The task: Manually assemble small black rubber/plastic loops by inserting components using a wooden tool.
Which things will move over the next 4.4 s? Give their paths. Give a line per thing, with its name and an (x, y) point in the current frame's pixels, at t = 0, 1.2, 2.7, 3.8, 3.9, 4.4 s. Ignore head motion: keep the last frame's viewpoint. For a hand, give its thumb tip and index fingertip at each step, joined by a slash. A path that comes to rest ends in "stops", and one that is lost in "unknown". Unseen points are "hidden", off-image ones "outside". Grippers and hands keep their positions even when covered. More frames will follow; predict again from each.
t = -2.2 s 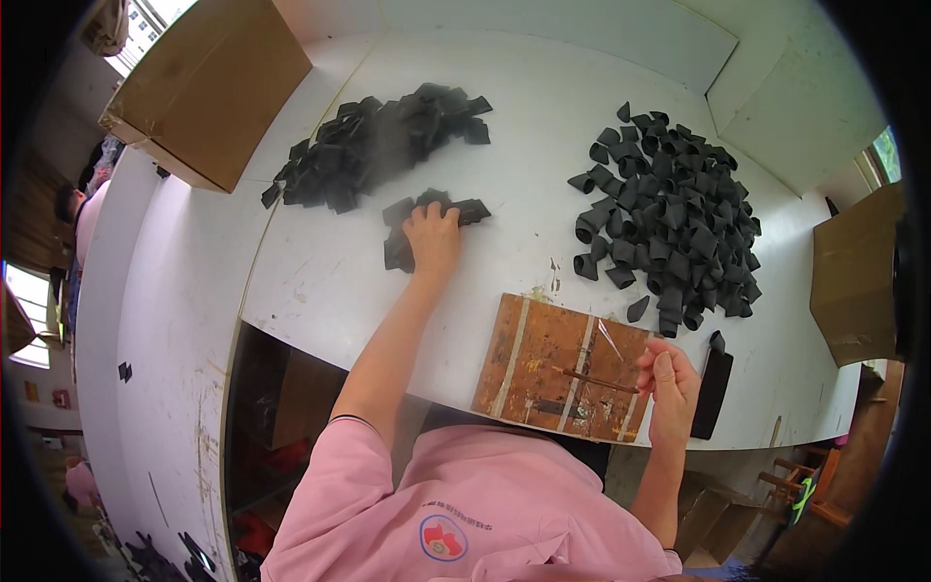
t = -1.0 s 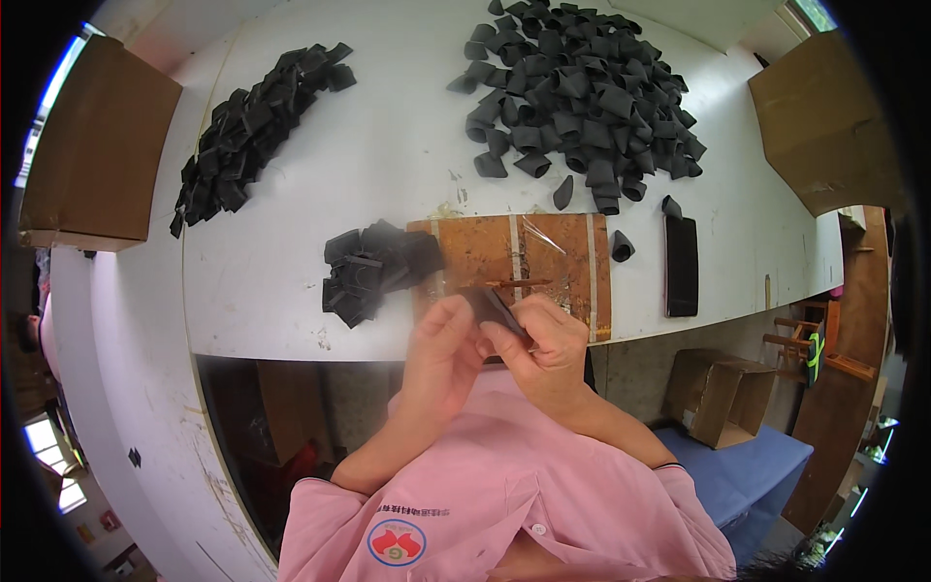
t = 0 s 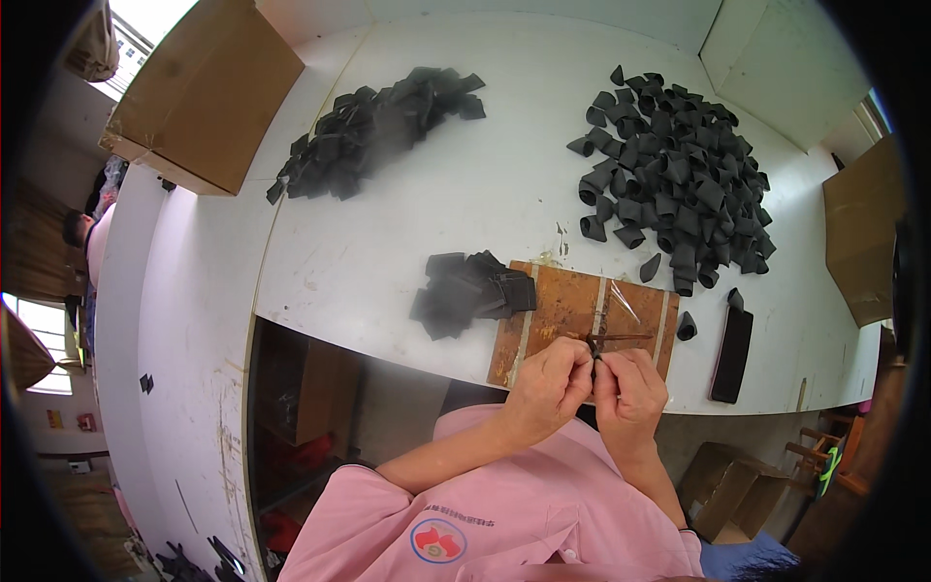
small black loop: (594, 354) (606, 346) (598, 326) (654, 251) stops
small black loop: hidden hidden hidden (601, 362) (598, 363) (582, 360)
left hand: (590, 366)/(585, 363) (579, 331)/(597, 308) (576, 312)/(577, 304) (572, 357)/(571, 340) (582, 386)/(578, 362) (574, 375)/(569, 370)
right hand: (601, 367)/(606, 357) (625, 320)/(615, 341) (622, 338)/(636, 336) (609, 360)/(592, 361) (611, 357)/(595, 362) (592, 380)/(610, 366)

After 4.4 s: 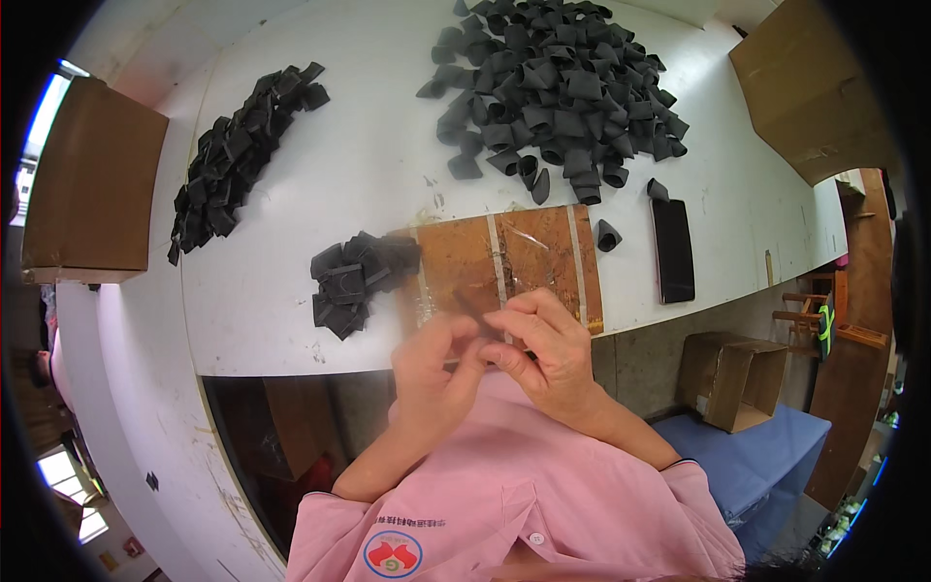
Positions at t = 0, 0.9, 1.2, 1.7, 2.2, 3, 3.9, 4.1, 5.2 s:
small black loop: (479, 316) (484, 334) (488, 294) (499, 286) (487, 285) (477, 281) (474, 283) (464, 275) (523, 344)
left hand: (478, 334)/(470, 331) (438, 330)/(453, 289) (455, 294)/(463, 265) (490, 294)/(488, 263) (508, 297)/(495, 265) (461, 288)/(459, 274) (473, 285)/(476, 261) (470, 277)/(464, 267) (507, 348)/(505, 342)
right hand: (497, 334)/(511, 313) (504, 287)/(506, 315) (497, 258)/(500, 289) (509, 275)/(521, 256) (496, 291)/(500, 272) (493, 299)/(500, 269) (496, 295)/(512, 273) (499, 284)/(502, 267) (523, 330)/(520, 329)

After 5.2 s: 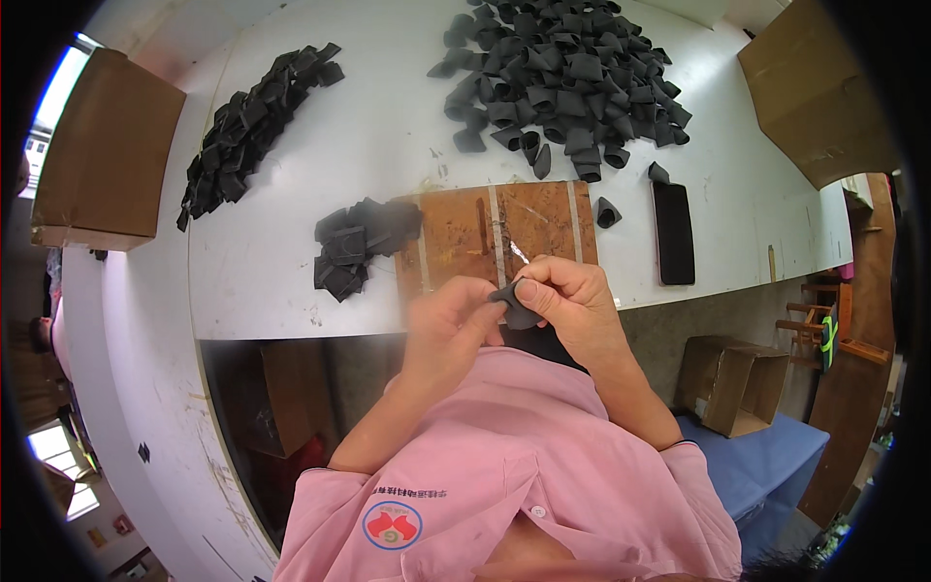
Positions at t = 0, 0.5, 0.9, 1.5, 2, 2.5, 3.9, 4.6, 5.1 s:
small black loop: (516, 304) (508, 297) (546, 268) hidden hidden hidden hidden hidden hidden
small black loop: hidden hidden hidden (456, 248) (501, 318) (496, 324) (492, 289) (480, 224) (482, 213)
left hand: (500, 308)/(499, 302) (510, 323)/(505, 314) (489, 317)/(484, 319) (438, 271)/(440, 262) (454, 294)/(471, 290) (463, 308)/(468, 310) (468, 283)/(462, 265) (449, 206)/(430, 155) (487, 215)/(486, 197)
right hand: (517, 289)/(513, 289) (525, 275)/(510, 281) (561, 233)/(552, 243) (487, 281)/(478, 289) (494, 295)/(484, 273) (487, 310)/(478, 278) (506, 262)/(497, 278) (500, 194)/(507, 190) (486, 225)/(500, 211)

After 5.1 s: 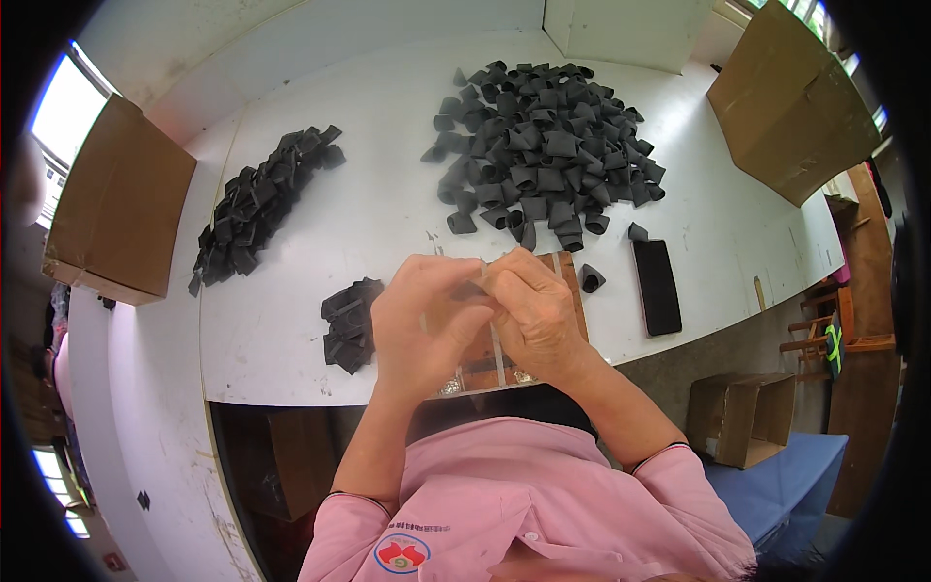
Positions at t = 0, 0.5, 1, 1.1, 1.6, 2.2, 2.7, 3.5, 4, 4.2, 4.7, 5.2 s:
small black loop: (470, 291) (454, 292) (452, 293) (456, 299) (521, 276) (589, 252) stops
small black loop: hidden hidden hidden hidden (392, 301) (453, 345) (477, 359) (474, 356) (464, 306) (473, 306) (437, 287) (466, 279)
left hand: (473, 293)/(471, 278) (412, 296)/(425, 286) (413, 295)/(427, 288) (415, 294)/(429, 293) (406, 314)/(388, 296) (440, 372)/(446, 361) (454, 358)/(455, 354) (463, 357)/(459, 336) (432, 304)/(449, 281) (448, 291)/(433, 252) (398, 289)/(407, 280) (436, 309)/(431, 294)
right hand: (473, 302)/(484, 289) (473, 305)/(470, 290) (472, 304)/(480, 296) (472, 301)/(477, 294) (556, 213)/(535, 223) (463, 336)/(451, 345) (476, 346)/(468, 351) (493, 345)/(489, 346) (472, 276)/(478, 305) (477, 283)/(489, 276) (470, 303)/(478, 287) (508, 265)/(510, 272)

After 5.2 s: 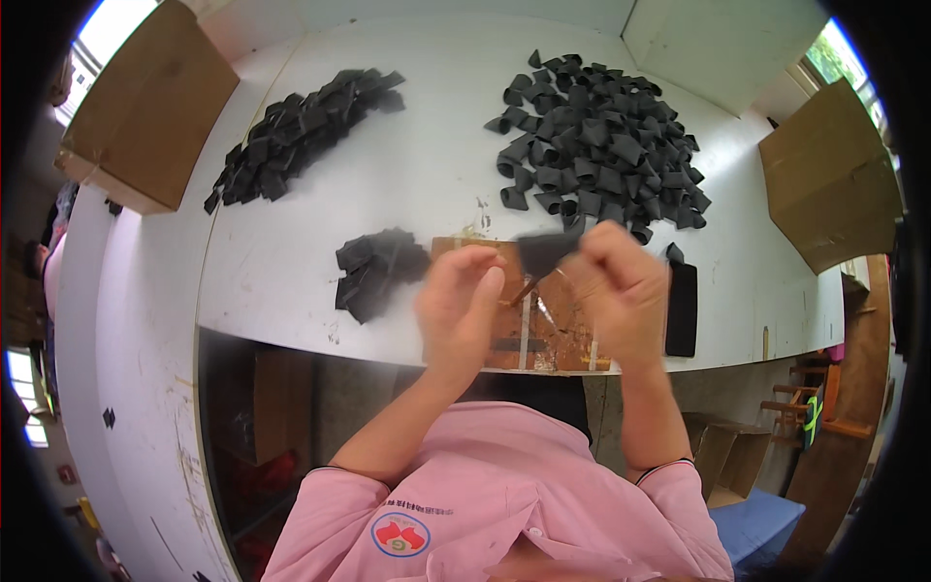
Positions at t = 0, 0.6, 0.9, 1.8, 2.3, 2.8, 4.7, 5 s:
small black loop: hidden hidden hidden (520, 345) (513, 346) (502, 311) (517, 254) (537, 270)
left hand: (494, 276)/(493, 259) (409, 267)/(411, 263) (409, 270)/(404, 255) (497, 332)/(501, 325) (493, 334)/(493, 331) (492, 319)/(487, 318) (482, 248)/(487, 244) (510, 255)/(513, 238)
right hand: (592, 249)/(591, 256) (521, 328)/(514, 339) (507, 314)/(490, 341) (523, 311)/(511, 317) (517, 315)/(506, 323) (513, 328)/(517, 320) (537, 277)/(551, 253) (544, 284)/(554, 270)

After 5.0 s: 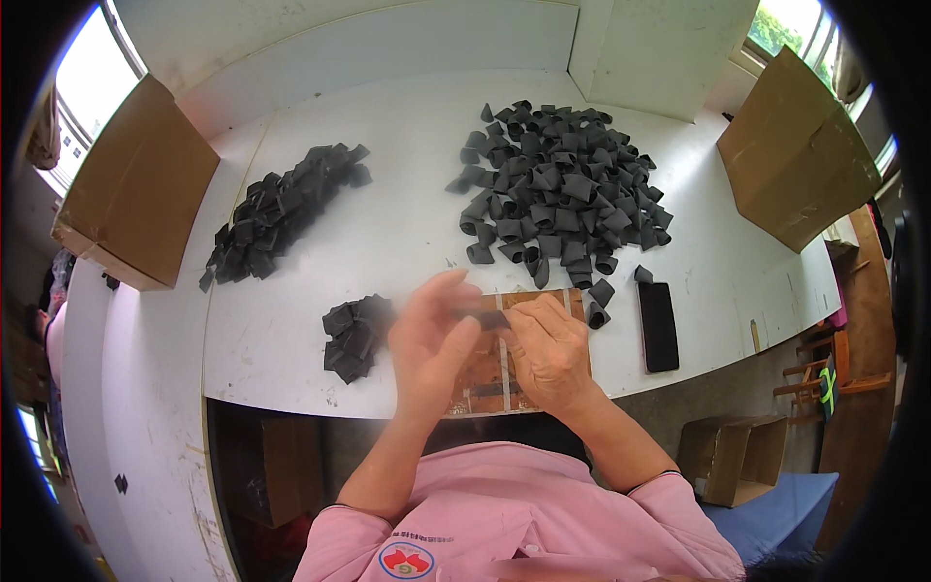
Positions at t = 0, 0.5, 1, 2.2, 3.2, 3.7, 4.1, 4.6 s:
small black loop: hidden hidden (422, 331) (474, 357) (484, 329) (493, 319) (467, 310) (477, 323)
left hand: (460, 311)/(461, 296) (413, 327)/(400, 311) (410, 350)/(410, 352) (463, 357)/(453, 351) (458, 321)/(471, 306) (484, 326)/(476, 289) (432, 310)/(440, 307) (471, 322)/(469, 297)
right hand: (501, 331)/(505, 317) (585, 242)/(560, 255) (495, 374)/(498, 359) (489, 360)/(491, 353) (498, 296)/(502, 325) (504, 316)/(513, 307) (506, 331)/(503, 311) (505, 338)/(519, 312)

